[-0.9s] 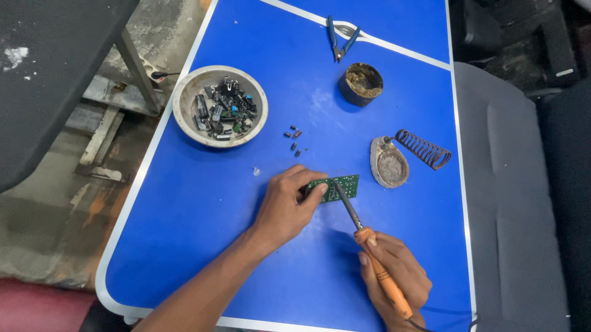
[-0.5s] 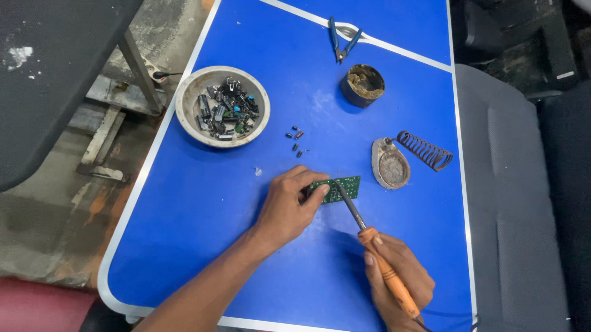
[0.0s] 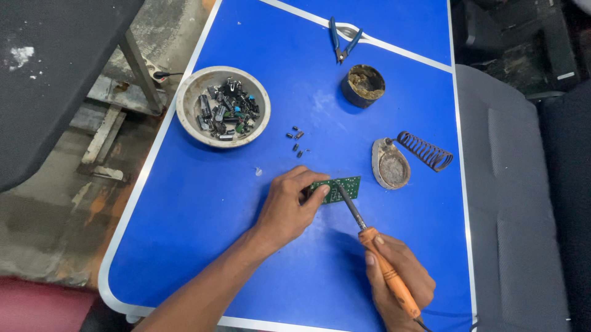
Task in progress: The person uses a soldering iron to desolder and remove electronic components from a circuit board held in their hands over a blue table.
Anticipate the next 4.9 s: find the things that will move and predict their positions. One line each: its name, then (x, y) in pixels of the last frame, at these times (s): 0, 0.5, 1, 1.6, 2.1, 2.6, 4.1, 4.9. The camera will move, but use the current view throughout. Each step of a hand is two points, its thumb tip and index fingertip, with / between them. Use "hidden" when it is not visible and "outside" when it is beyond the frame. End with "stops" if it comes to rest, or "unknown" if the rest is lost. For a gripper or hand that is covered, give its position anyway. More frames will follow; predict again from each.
orange-handled soldering iron: (376, 249) (383, 252) (382, 250) (380, 250) (378, 251) (376, 251) (391, 245) (396, 233)
right hand: (370, 251)/(376, 242) (380, 256)/(385, 244) (378, 253)/(383, 243) (376, 254)/(381, 244) (373, 254)/(377, 244) (371, 254)/(376, 244) (387, 247)/(392, 234) (401, 238)/(398, 224)

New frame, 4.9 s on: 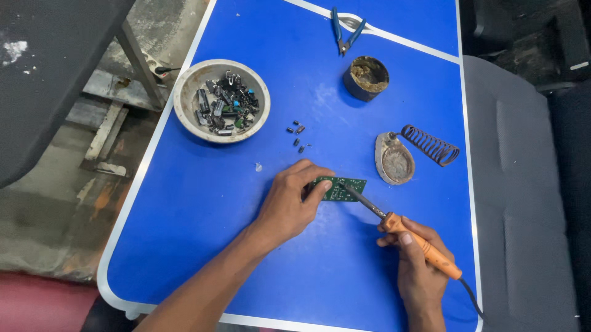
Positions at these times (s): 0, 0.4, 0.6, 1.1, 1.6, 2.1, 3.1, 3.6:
orange-handled soldering iron: (399, 230) (403, 216) (405, 214) (405, 216) (405, 214) (407, 216) (406, 216) (403, 219)
right hand: (404, 234)/(402, 220) (410, 224)/(405, 209) (410, 221)/(405, 207) (409, 223)/(406, 209) (411, 223)/(408, 209) (411, 225)/(411, 210) (409, 224)/(409, 211) (405, 224)/(403, 212)

